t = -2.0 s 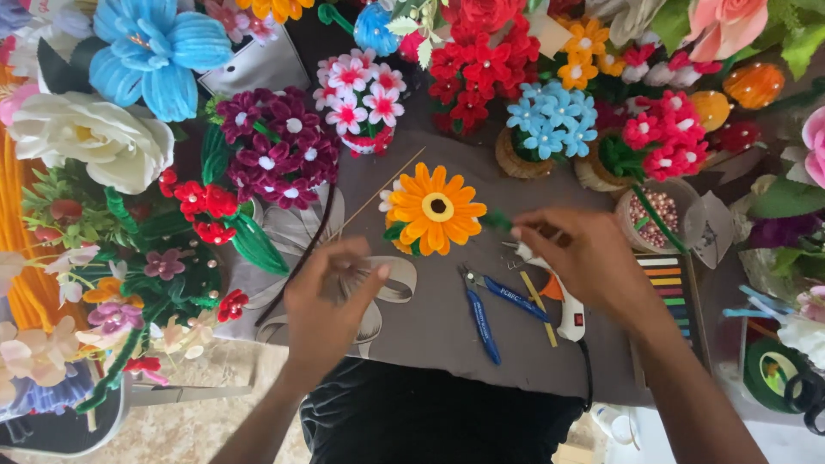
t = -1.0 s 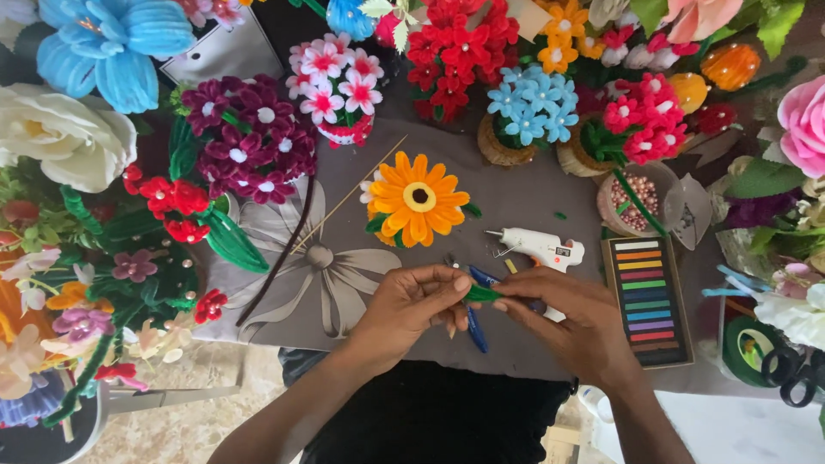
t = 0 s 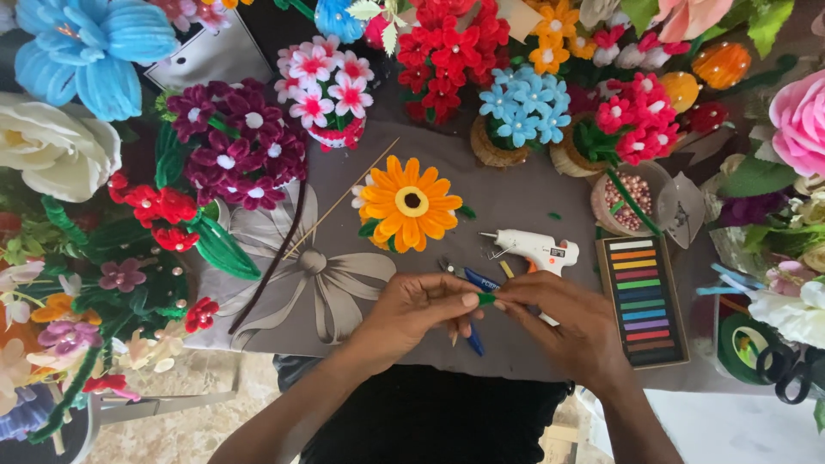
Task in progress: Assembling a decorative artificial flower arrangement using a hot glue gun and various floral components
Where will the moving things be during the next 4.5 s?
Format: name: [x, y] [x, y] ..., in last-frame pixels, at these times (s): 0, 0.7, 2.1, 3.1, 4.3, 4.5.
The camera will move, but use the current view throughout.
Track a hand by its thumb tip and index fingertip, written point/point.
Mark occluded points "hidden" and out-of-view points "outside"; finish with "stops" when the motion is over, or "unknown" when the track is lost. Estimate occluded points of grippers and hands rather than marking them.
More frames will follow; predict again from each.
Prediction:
small green pipe-cleaner leaf: [486, 299] [482, 283] [508, 253] [506, 243] [512, 233] [514, 233]
white hot glue gun: [539, 251] [540, 249] [614, 302] [604, 291] stops
left hand: [476, 302]/[485, 299] [473, 290]/[477, 295] [504, 263]/[503, 261] [506, 251]/[505, 250] [498, 242]/[504, 245] [502, 243]/[503, 248]
right hand: [502, 308]/[498, 293] [523, 287]/[533, 274] [594, 314]/[572, 319] [580, 302]/[579, 327] [574, 300]/[574, 314] [576, 299]/[583, 317]

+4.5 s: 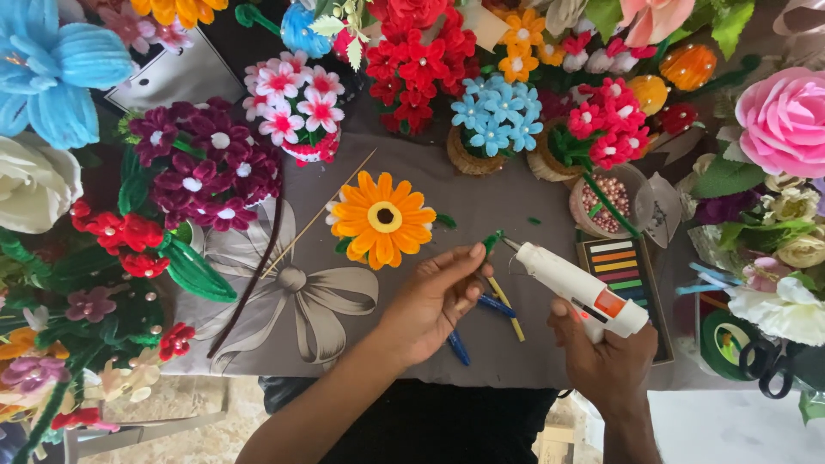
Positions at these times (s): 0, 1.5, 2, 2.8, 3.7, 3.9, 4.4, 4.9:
small green pipe-cleaner leaf: [491, 242] [485, 257] [488, 252] [483, 259] [491, 252] stops
white hot glue gun: [581, 290] [579, 298] [568, 299] [584, 290] [588, 300] [590, 299] [587, 293] [588, 289]
left hand: [480, 253]/[482, 258] [487, 271]/[486, 255] [469, 279]/[486, 261] [473, 281]/[476, 262] [473, 261]/[481, 262] stops
right hand: [557, 305]/[565, 322] [557, 319]/[581, 325] [548, 320]/[578, 325] [566, 311]/[588, 321] [565, 312]/[565, 332] [565, 310]/[568, 336] [561, 309]/[573, 328] [562, 302]/[573, 326]

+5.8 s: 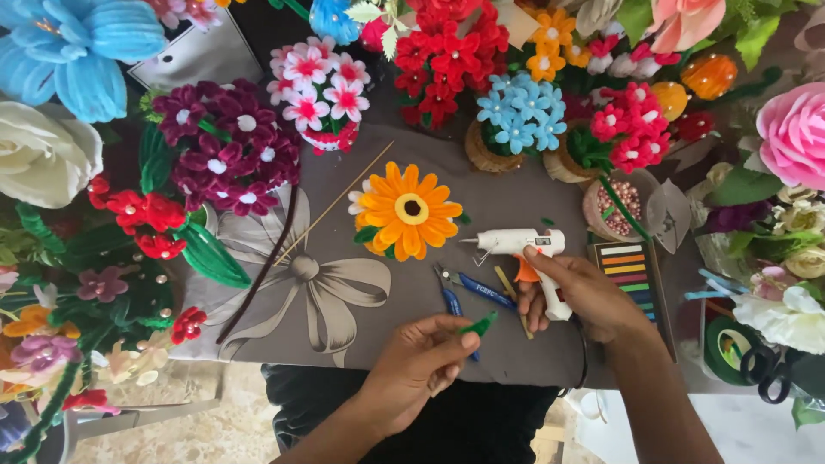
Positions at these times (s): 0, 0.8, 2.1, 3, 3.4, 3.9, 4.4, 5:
small green pipe-cleaner leaf: [480, 326] [486, 300] [499, 277] [525, 270] [553, 257] [505, 234] [499, 227] [492, 228]
white hot glue gun: [526, 247] [489, 248] stops
potted orange pipe-cleaner daisy with small white flowers: [409, 213] [409, 213] [409, 213] [409, 189] [505, 171] stops
left hand: [476, 338]/[475, 330] [493, 314]/[485, 304] [400, 289]/[359, 261] [433, 260]/[408, 192] [483, 248]/[476, 156] [476, 241]/[467, 149] [473, 244]/[461, 148] [471, 243]/[459, 148]
right hand: [522, 247]/[524, 295] [500, 300]/[494, 286] [499, 284]/[504, 270] [520, 273]/[529, 257] [547, 264]/[565, 243] [508, 266]/[518, 233] [507, 239]/[513, 220] [504, 238]/[496, 213]

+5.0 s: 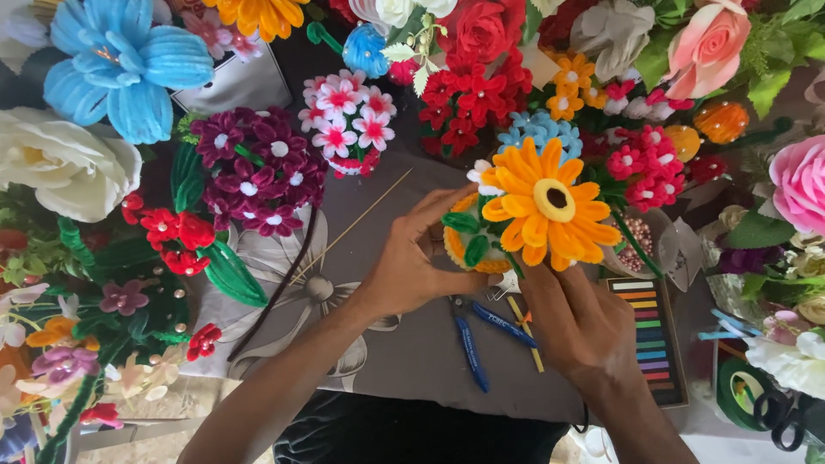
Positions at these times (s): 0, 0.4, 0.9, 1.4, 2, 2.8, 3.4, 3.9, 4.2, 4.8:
small green pipe-cleaner leaf: [513, 264] [510, 262] [506, 260] [500, 256] [498, 254] [492, 250] [495, 246] [493, 246] [489, 244] hidden
potted orange pipe-cleaner daisy with small white flowers: [531, 214] [531, 214] [531, 216] [530, 217] [529, 217] [523, 214] [525, 206] [524, 202] [518, 199] [501, 185]
left hand: [492, 279]/[483, 185] [490, 277]/[480, 185] [488, 279]/[479, 186] [489, 280]/[481, 189] [487, 280]/[476, 189] [485, 276]/[473, 187] [483, 273]/[470, 181] [486, 270]/[472, 183] [484, 272]/[470, 184] [476, 267]/[459, 177]
right hand: [524, 274]/[518, 250] [520, 275]/[513, 249] [519, 269]/[514, 244] [525, 273]/[514, 247] [524, 276]/[509, 247] [536, 267]/[497, 238] [524, 270]/[499, 230] [526, 270]/[501, 240] [528, 269]/[498, 239] [506, 281]/[510, 259]

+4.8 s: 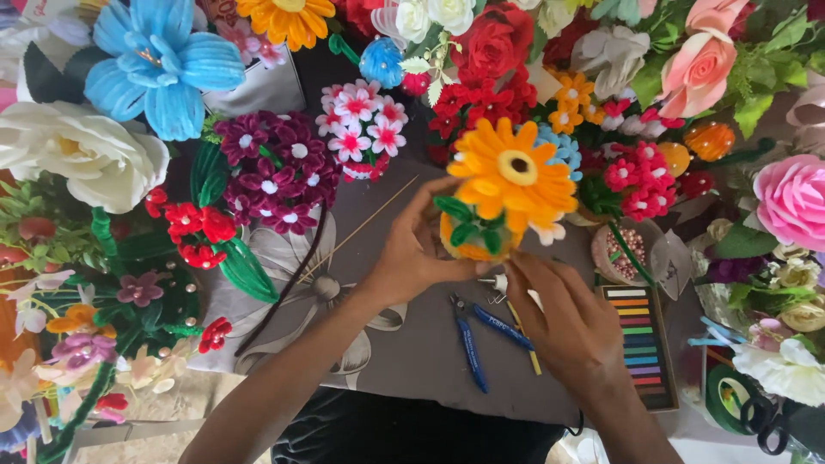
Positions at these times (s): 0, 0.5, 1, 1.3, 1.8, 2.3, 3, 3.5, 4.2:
potted orange pipe-cleaner daisy with small white flowers: [505, 191] [494, 196] [484, 205] [528, 238] [516, 191] [494, 174] [528, 186] [534, 198] [538, 200]
left hand: [481, 267]/[466, 183] [464, 267]/[478, 206] [448, 275]/[478, 218] [445, 243]/[489, 204] [443, 210]/[474, 204] [432, 191]/[477, 192] [477, 231]/[473, 167] [466, 229]/[475, 195] [457, 228]/[460, 184]
right hand: [509, 281]/[514, 259] [517, 274]/[537, 236] [482, 289]/[510, 229] [459, 285]/[495, 225] [455, 254]/[522, 202] [454, 242]/[516, 199] [477, 250]/[532, 191] [474, 274]/[503, 220] [477, 275]/[500, 219]

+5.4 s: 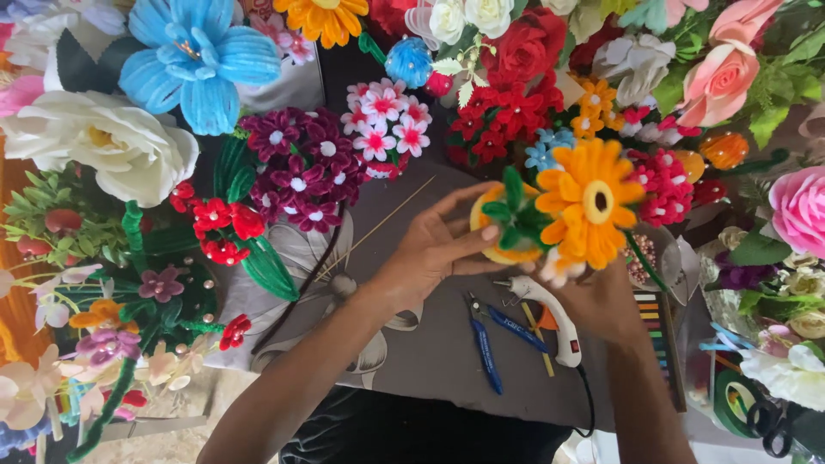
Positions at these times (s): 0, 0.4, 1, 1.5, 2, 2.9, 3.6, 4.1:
potted orange pipe-cleaner daisy with small white flowers: [559, 211] [544, 189] [540, 186] [538, 182] [535, 179] [529, 182] [537, 207] [503, 184]
left hand: [498, 234]/[496, 182] [494, 223]/[475, 171] [492, 221]/[473, 175] [492, 221]/[473, 176] [491, 220]/[472, 176] [487, 213]/[475, 173] [470, 201]/[491, 215] [464, 197]/[491, 217]
right hand: [520, 253]/[542, 220] [514, 256]/[537, 251] [509, 239]/[507, 222] [515, 239]/[509, 221] [514, 237]/[511, 218] [505, 255]/[509, 242] [495, 286]/[526, 227] [495, 264]/[534, 218]

